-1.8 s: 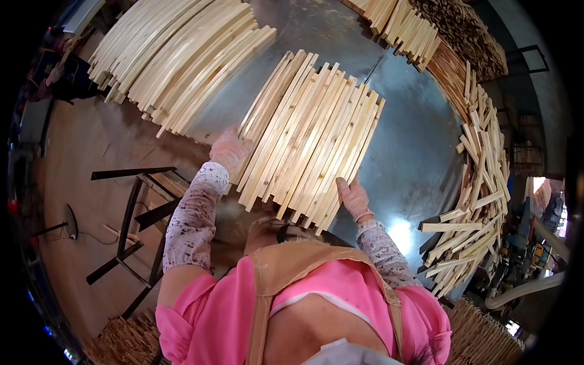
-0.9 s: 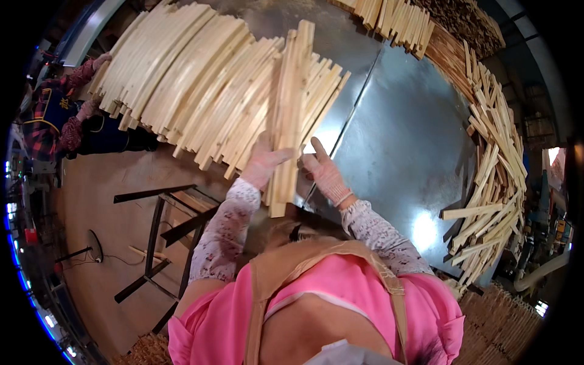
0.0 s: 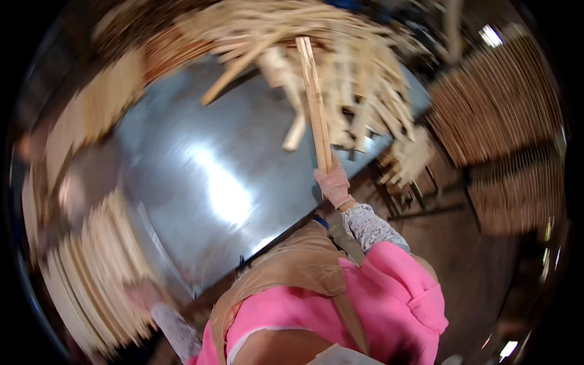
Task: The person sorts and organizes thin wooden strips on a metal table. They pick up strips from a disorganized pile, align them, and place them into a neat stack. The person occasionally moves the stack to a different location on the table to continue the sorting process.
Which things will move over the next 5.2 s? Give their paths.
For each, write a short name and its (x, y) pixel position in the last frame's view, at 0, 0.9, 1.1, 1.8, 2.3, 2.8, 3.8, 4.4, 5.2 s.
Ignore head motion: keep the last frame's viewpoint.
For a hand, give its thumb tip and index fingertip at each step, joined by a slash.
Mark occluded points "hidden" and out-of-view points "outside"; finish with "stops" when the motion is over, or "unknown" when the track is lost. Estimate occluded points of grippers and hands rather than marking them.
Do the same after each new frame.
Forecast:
small bunch of wooden strips: (315, 105) (432, 146) (437, 127) (437, 127) (437, 127) hidden hidden hidden hidden
long yellowish wooden strip: hidden hidden (374, 64) (377, 50) (355, 75) (309, 113) (142, 230) (196, 238) (155, 260)
pale wooden strip: hidden hidden hidden (328, 21) (329, 63) (312, 121) hidden hidden hidden
flat wooden strip: hidden hidden hidden hidden (377, 46) (383, 68) (155, 247) (142, 258) hidden
golden wooden strip: hidden hidden (230, 71) (230, 71) (230, 71) (230, 71) (230, 71) (230, 71) (219, 94)
left hand: (141, 279)/(122, 281) (347, 132)/(335, 113) (366, 129)/(353, 110) (334, 25)/(313, 18) (362, 106)/(352, 108) (327, 141)/(317, 141) (160, 261)/(159, 258) (181, 259)/(179, 261) (176, 207)/(165, 204)
right hand: (318, 169)/(332, 150) (412, 160)/(410, 164) (429, 143)/(431, 145) (372, 76)/(380, 69) (363, 73)/(370, 69) (369, 67)/(368, 68) (177, 252)/(179, 248) (179, 233)/(172, 228) (247, 81)/(238, 73)

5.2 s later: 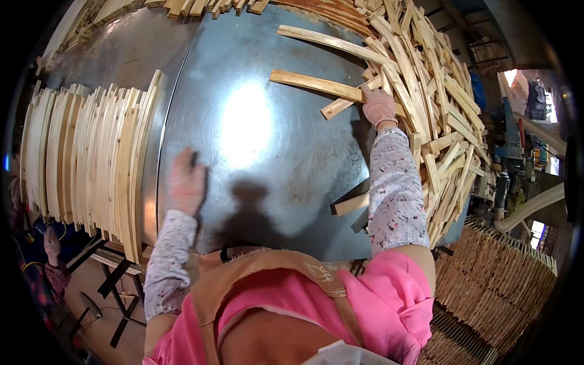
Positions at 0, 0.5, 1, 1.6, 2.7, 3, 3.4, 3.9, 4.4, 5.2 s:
golden wooden strip: (328, 87) (242, 129) (163, 156) (116, 227) (116, 227) (116, 227) hidden hidden hidden hidden
long pale wooden strip: (333, 41) (320, 41) (235, 87) (142, 189) (120, 185) (120, 185) hidden hidden hidden hidden
flat pale wooden strip: (345, 103) (345, 103) (345, 103) (345, 103) (262, 127) (169, 144) (282, 97) (408, 258) (382, 257) hidden
tan wooden strip: hidden hidden hidden hidden hidden hidden hidden hidden (416, 155) (397, 169)
left hand: (200, 166)/(191, 151) (248, 139)/(253, 139) (170, 175)/(179, 168) (161, 214)/(157, 203) (148, 215)/(142, 201) (138, 221)/(133, 204) (275, 225)/(270, 194) (383, 223)/(386, 198) (373, 224)/(364, 211) (467, 73)/(458, 64)
right hand: (362, 105)/(362, 87) (346, 55)/(347, 38) (224, 99)/(227, 94) (138, 193)/(141, 182) (219, 134)/(226, 125) (146, 180)/(149, 174) (274, 205)/(285, 187) (413, 270)/(411, 270) (405, 257)/(399, 258) (422, 186)/(433, 171)

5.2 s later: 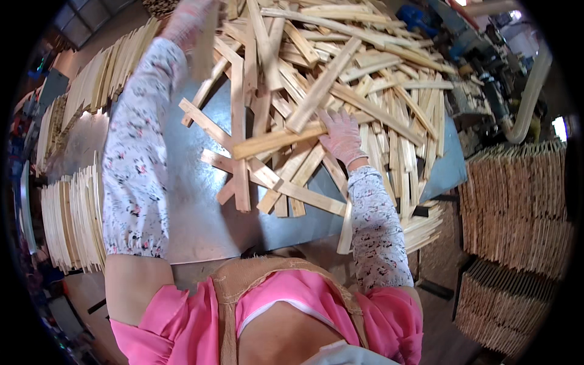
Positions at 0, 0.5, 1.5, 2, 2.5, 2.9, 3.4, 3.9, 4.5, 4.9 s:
light wooden strip: (205, 41) (169, 133) (105, 208) (105, 208) (105, 208) (105, 208) (105, 208) hidden hidden hidden
tan wooden strip: (292, 135) (232, 101) (191, 191) (191, 191) (191, 191) (191, 191) (166, 189) (109, 223) hidden hidden
knotty wooden strip: hidden hidden (249, 59) (185, 98) (161, 170) (157, 175) (168, 170) (115, 210) (110, 210) hidden
splintered wooden strip: hidden (243, 41) (251, 50) (240, 77) (245, 30) (279, 45) (279, 45) hidden hidden hidden
pale wooden strip: (228, 141) (228, 141) (228, 141) (228, 141) (228, 141) (216, 129) (169, 150) (164, 198) (113, 215) hidden
pale wooden strip: hidden hidden (229, 173) (229, 173) (229, 173) (229, 173) (229, 173) (229, 173) (229, 173) (208, 182)
left hand: (211, 5)/(213, 7) (171, 145)/(169, 139) (252, 88)/(244, 86) (183, 143)/(188, 139) (170, 207)/(174, 204) (167, 209)/(170, 204) (172, 206)/(178, 195) (132, 251)/(122, 241) (125, 247)/(114, 237) (205, 208)/(214, 201)
right hand: (322, 139)/(324, 114) (227, 136)/(236, 127) (263, 81)/(266, 82) (249, 100)/(239, 110) (242, 30)/(245, 32) (241, 166)/(244, 144) (177, 189)/(182, 184) (159, 215)/(166, 194) (183, 206)/(182, 189) (221, 186)/(233, 170)

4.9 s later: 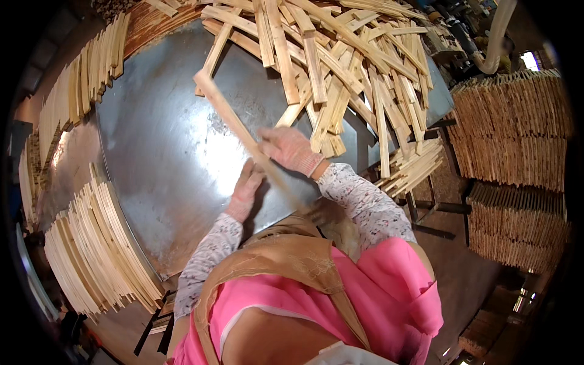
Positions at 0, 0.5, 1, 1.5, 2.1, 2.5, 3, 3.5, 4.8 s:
pale wooden strip: (251, 141) (232, 127) (203, 143) (194, 207) (144, 207) (122, 217) hidden hidden hidden
tan wooden strip: (283, 55) (283, 61) (250, 109) (198, 182) (151, 202) (127, 214) hidden hidden hidden
reddish wooden strip: (313, 59) (291, 42) (259, 89) (232, 105) (179, 191) (129, 209) (122, 196) (122, 196) hidden
pair of long wooden strips: hidden hidden hidden hidden (192, 51) (192, 51) (192, 51) (206, 38) (147, 213)
wide wooden strip: hidden hidden hidden hidden (186, 111) (186, 111) (186, 111) (186, 111) (157, 200)
left hand: (251, 173)/(253, 166) (236, 140)/(241, 146) (196, 146)/(209, 141) (198, 220)/(195, 208) (179, 244)/(158, 239) (159, 254)/(143, 252) (143, 111)/(130, 99) (176, 90)/(171, 75) (176, 258)/(158, 258)
right hand: (267, 142)/(270, 124) (288, 77)/(302, 55) (252, 135)/(253, 115) (227, 120)/(223, 134) (183, 210)/(192, 191) (154, 243)/(150, 230) (212, 42)/(231, 22) (223, 45)/(230, 37) (179, 147)/(171, 123)

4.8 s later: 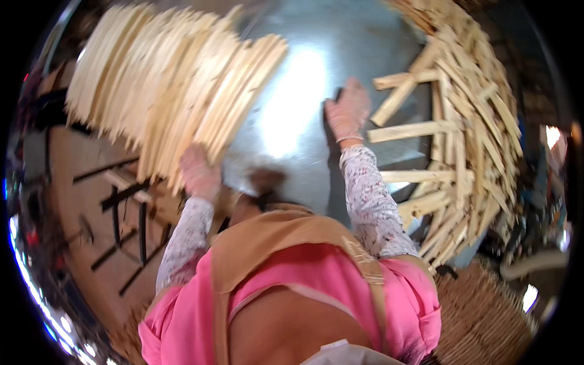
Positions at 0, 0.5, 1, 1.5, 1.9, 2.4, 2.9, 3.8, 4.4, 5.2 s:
wide wooden strip: (248, 99) (242, 114) (242, 114) (242, 114) (242, 114) (242, 114) (242, 114) (242, 114) hidden hidden
knotty wooden strip: (406, 84) (406, 84) (427, 80) (417, 87) (364, 144) (306, 117) (264, 109) (281, 105) (237, 107) hidden
golden wooden strip: hidden (444, 34) (458, 82) (445, 82) (396, 137) (355, 98) (312, 86) (320, 125) (249, 123) hidden
pale wooden strip: hidden hidden (435, 63) (413, 78) (370, 157) (336, 157) (382, 85) (335, 106) (202, 110) (266, 116)
left hand: (217, 162)/(200, 145) (328, 122)/(332, 96) (389, 98)/(389, 77) (376, 117)/(373, 101) (310, 186)/(309, 162) (263, 164)/(254, 158) (242, 166)/(230, 158) (259, 153)/(266, 161) (189, 146)/(208, 149) (248, 147)/(250, 142)
right hand: (332, 99)/(352, 80) (431, 62)/(448, 56) (440, 77)/(439, 73) (425, 82)/(442, 75) (375, 163)/(377, 124) (364, 109)/(371, 75) (369, 101)/(379, 81) (326, 96)/(321, 101) (235, 138)/(268, 119) (263, 127)/(266, 120)

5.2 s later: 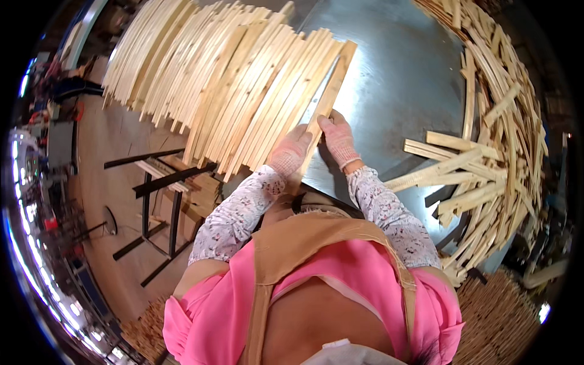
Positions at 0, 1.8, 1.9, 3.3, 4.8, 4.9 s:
light wooden strip: (433, 171) (352, 131) (332, 146) (309, 111) hidden hidden
pale wooden strip: (447, 157) (447, 157) (447, 157) (378, 126) (301, 97) (301, 97)
pair of flat wooden strips: hidden hidden hidden (429, 134) (315, 102) (316, 103)
reddish-tipped wooden strip: hidden hidden hidden (471, 117) (472, 151) (466, 142)
left hand: (307, 136)/(307, 132) (286, 160)/(294, 135) (283, 161)/(289, 136) (376, 157)/(371, 156) (298, 160)/(277, 137) (296, 160)/(274, 138)
right hand: (322, 117)/(323, 112) (350, 128)/(353, 125) (328, 132)/(333, 127) (417, 148)/(438, 138) (456, 145)/(455, 147) (448, 135)/(447, 136)

